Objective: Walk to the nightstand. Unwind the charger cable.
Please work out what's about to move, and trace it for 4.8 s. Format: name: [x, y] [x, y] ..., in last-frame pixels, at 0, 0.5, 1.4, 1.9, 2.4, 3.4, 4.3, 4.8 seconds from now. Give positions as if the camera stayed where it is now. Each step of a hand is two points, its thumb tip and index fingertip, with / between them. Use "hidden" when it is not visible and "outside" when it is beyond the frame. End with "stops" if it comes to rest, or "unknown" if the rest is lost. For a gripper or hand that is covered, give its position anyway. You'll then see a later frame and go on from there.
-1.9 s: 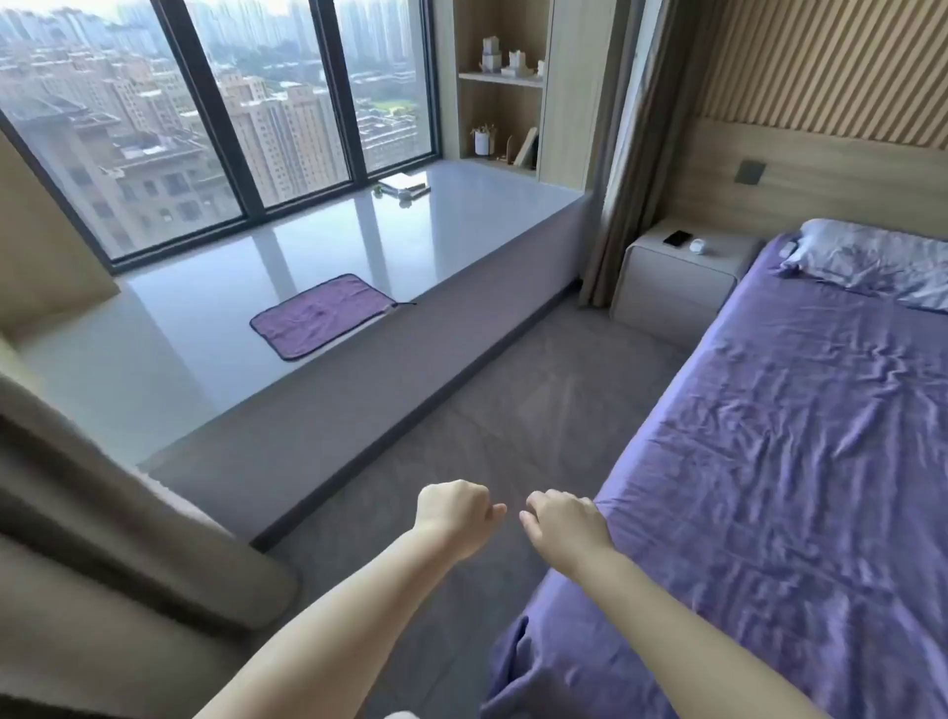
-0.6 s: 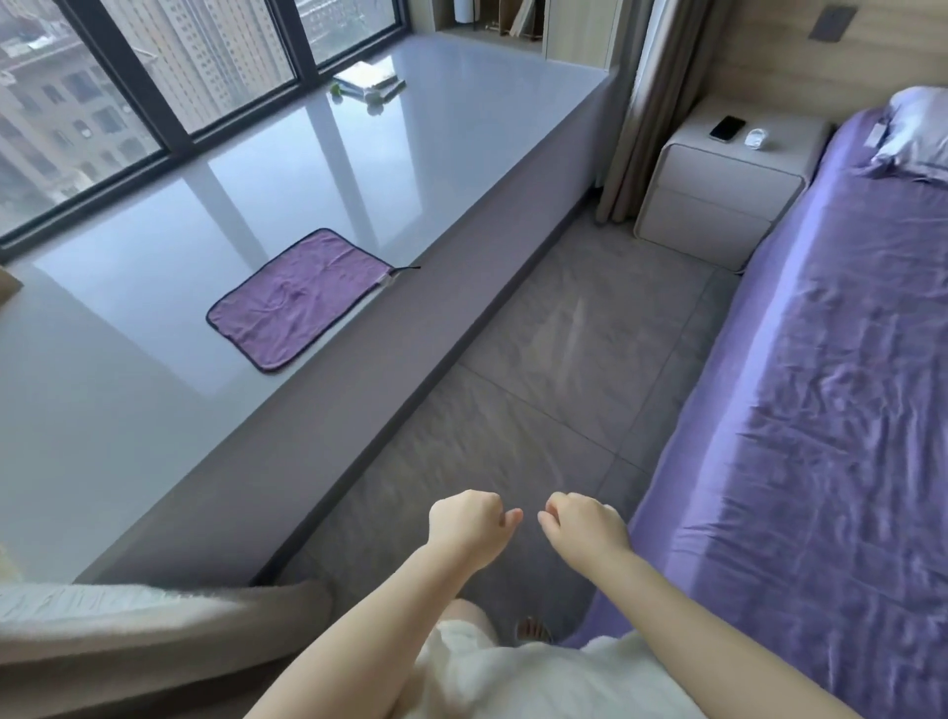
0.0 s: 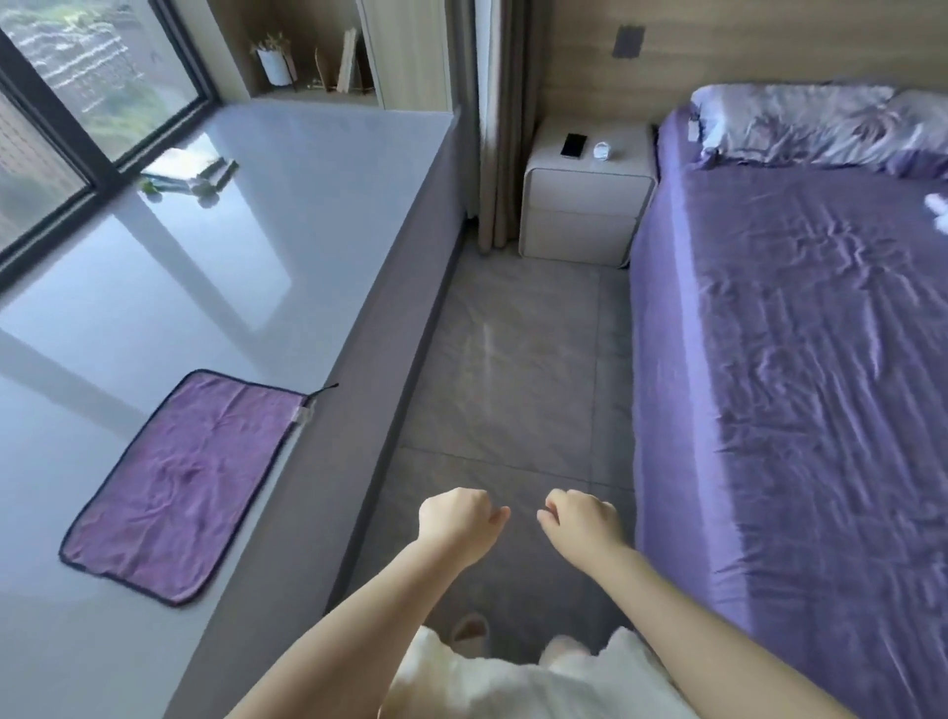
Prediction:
left hand: [499, 502]/[475, 529] [521, 406]/[500, 424] [565, 224]/[552, 240] [580, 173]/[567, 188] [609, 135]/[595, 152] [589, 103]/[576, 116] [603, 118]/[594, 130] [604, 143]/[592, 146]
right hand: [544, 505]/[553, 506] [551, 418]/[562, 418] [589, 236]/[597, 243] [593, 183]/[601, 192] [630, 146]/[635, 155] [614, 111]/[616, 121] [621, 116]/[625, 123] [608, 139]/[602, 142]

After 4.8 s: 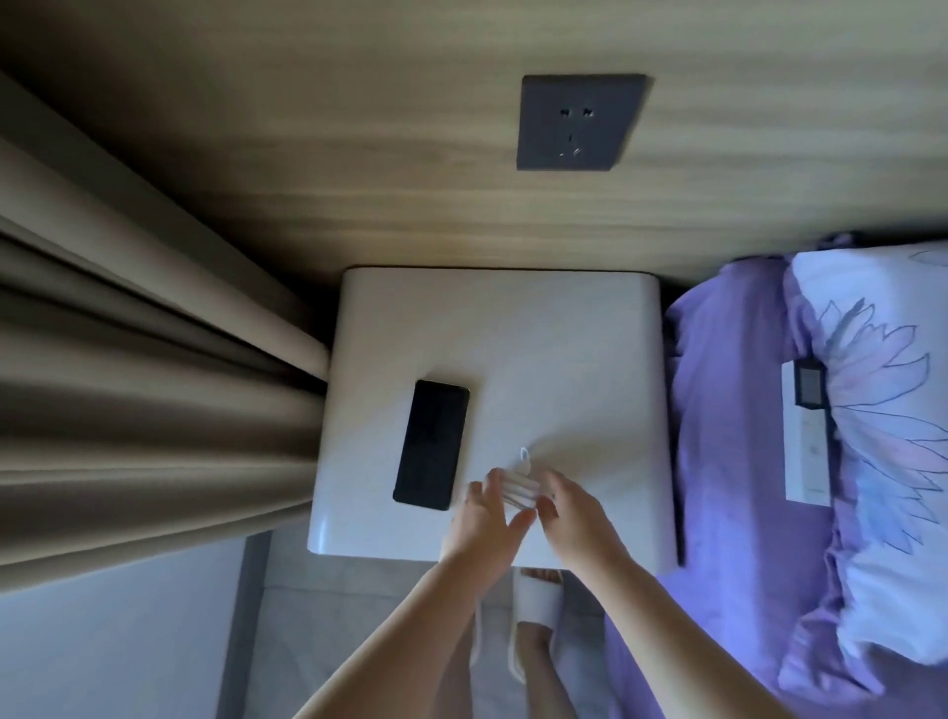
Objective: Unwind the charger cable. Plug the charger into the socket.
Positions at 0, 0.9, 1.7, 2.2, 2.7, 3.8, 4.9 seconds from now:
white charger with cable: [520, 486] [494, 401] [483, 392] [409, 347] [484, 392] [516, 340] [575, 170]
left hand: [530, 503]/[499, 462] [527, 426]/[508, 359] [461, 388]/[479, 353] [386, 338]/[400, 322] [470, 382]/[468, 345] [463, 277]/[496, 334] [552, 327]/[572, 316]
right hand: [541, 491]/[526, 472] [506, 396]/[521, 354] [530, 403]/[539, 394] [568, 435]/[568, 460] [548, 425]/[557, 441] [520, 365]/[528, 322] [568, 161]/[563, 189]

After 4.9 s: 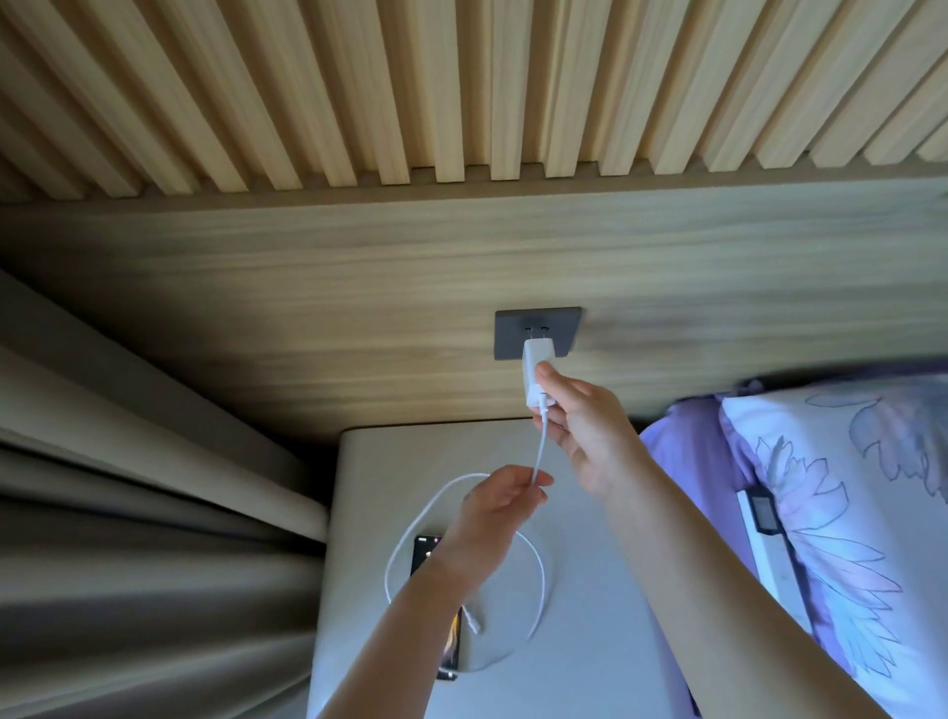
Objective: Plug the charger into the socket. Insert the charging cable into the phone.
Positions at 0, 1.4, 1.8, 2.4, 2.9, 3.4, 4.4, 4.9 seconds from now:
white charger with cable: [539, 371] [539, 356] [547, 348] [539, 353] [545, 347] [554, 337] [538, 354] [556, 368]
black smartphone: [441, 615] [441, 615] [441, 615] [441, 615] [434, 606] [442, 602] [477, 564] [471, 511]
left hand: [538, 493]/[553, 484] [486, 510]/[498, 481] [488, 509]/[500, 477] [401, 547]/[406, 527] [411, 622]/[424, 617] [416, 581]/[431, 600] [418, 530]/[417, 519] [412, 479]/[484, 489]
right hand: [534, 367]/[533, 388] [517, 582]/[512, 579] [518, 595]/[526, 591] [548, 568]/[531, 549] [503, 574]/[489, 581] [489, 576]/[479, 580] [510, 517]/[491, 522] [526, 433]/[504, 436]

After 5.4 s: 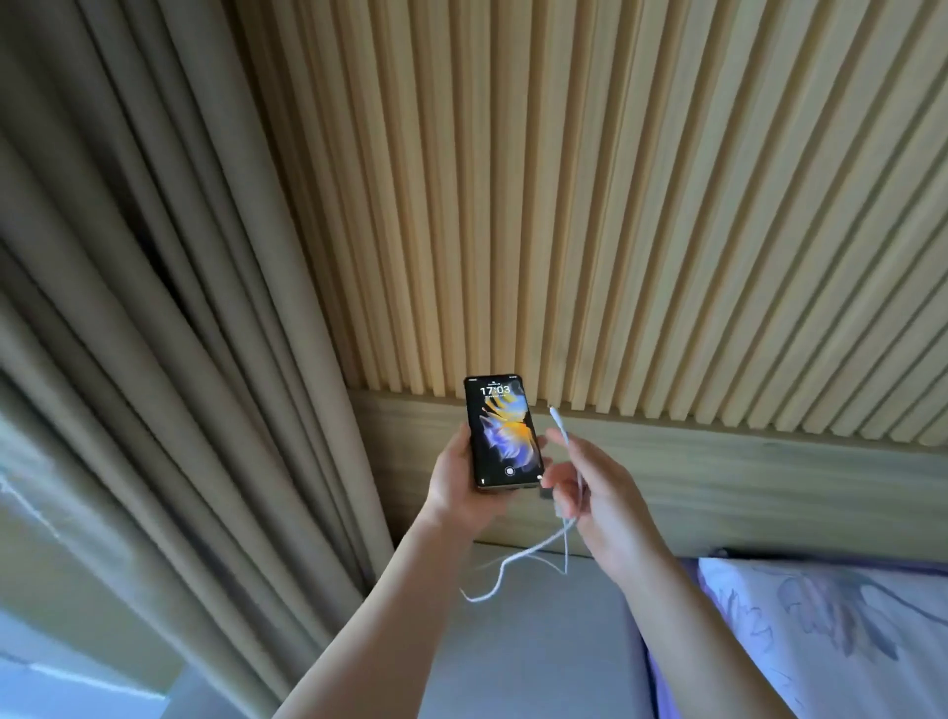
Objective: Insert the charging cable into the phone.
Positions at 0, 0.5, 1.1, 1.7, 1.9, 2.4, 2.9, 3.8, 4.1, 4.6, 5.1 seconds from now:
white charger with cable: [564, 507] [573, 564] [578, 575] [578, 564] [577, 559] [601, 512] stops
black smartphone: [502, 431] [507, 401] [523, 399] [532, 399] [534, 394] [563, 383] [611, 338] [618, 325] [618, 328] [596, 367] [552, 452]
left hand: [477, 421]/[524, 419] [486, 388]/[529, 376] [503, 384]/[545, 373] [506, 386]/[553, 379] [503, 383]/[556, 384] [517, 374]/[558, 374] [557, 339]/[600, 339] [564, 327]/[607, 323] [563, 329]/[607, 324] [552, 365]/[588, 360] [529, 443]/[564, 444]
right hand: [569, 440]/[542, 435] [542, 462]/[531, 478] [543, 463]/[540, 488] [546, 467]/[542, 487] [544, 464]/[537, 482] [602, 402]/[568, 396] [659, 341]/[642, 313] [664, 331]/[649, 301] [665, 335]/[653, 308] [638, 377]/[624, 350] [577, 472]/[573, 441]

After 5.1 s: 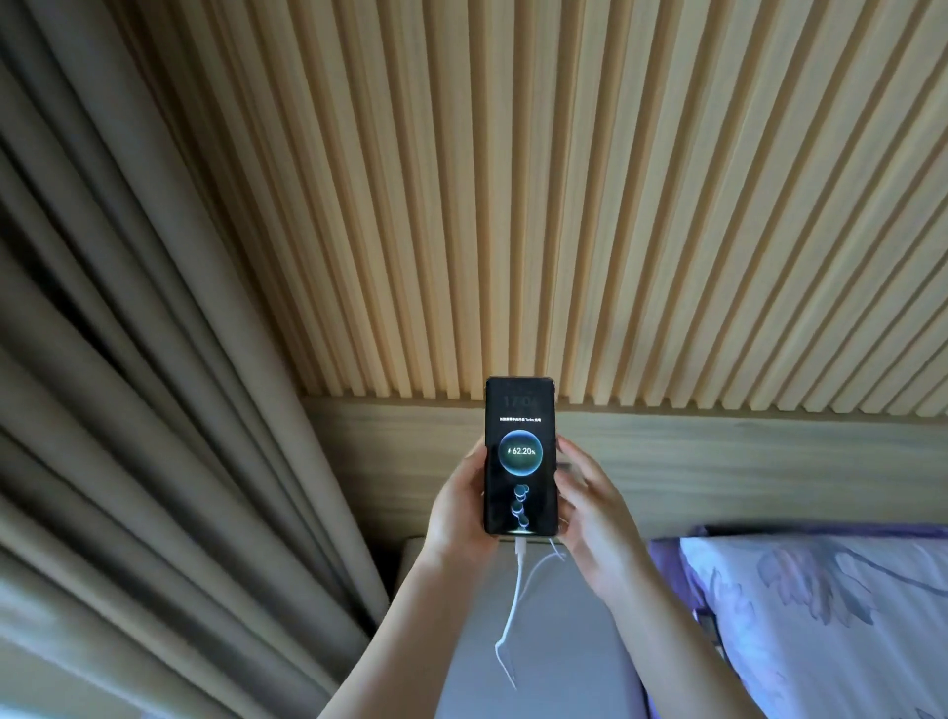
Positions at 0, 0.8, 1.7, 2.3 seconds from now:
black smartphone: [520, 455] [470, 596] [474, 634] [476, 629]
left hand: [497, 444]/[535, 442] [451, 595]/[463, 584] [457, 633]/[464, 631] [458, 642]/[472, 630]
right hand: [549, 472]/[544, 438] [488, 610]/[476, 594] [493, 648]/[489, 635] [504, 650]/[485, 637]

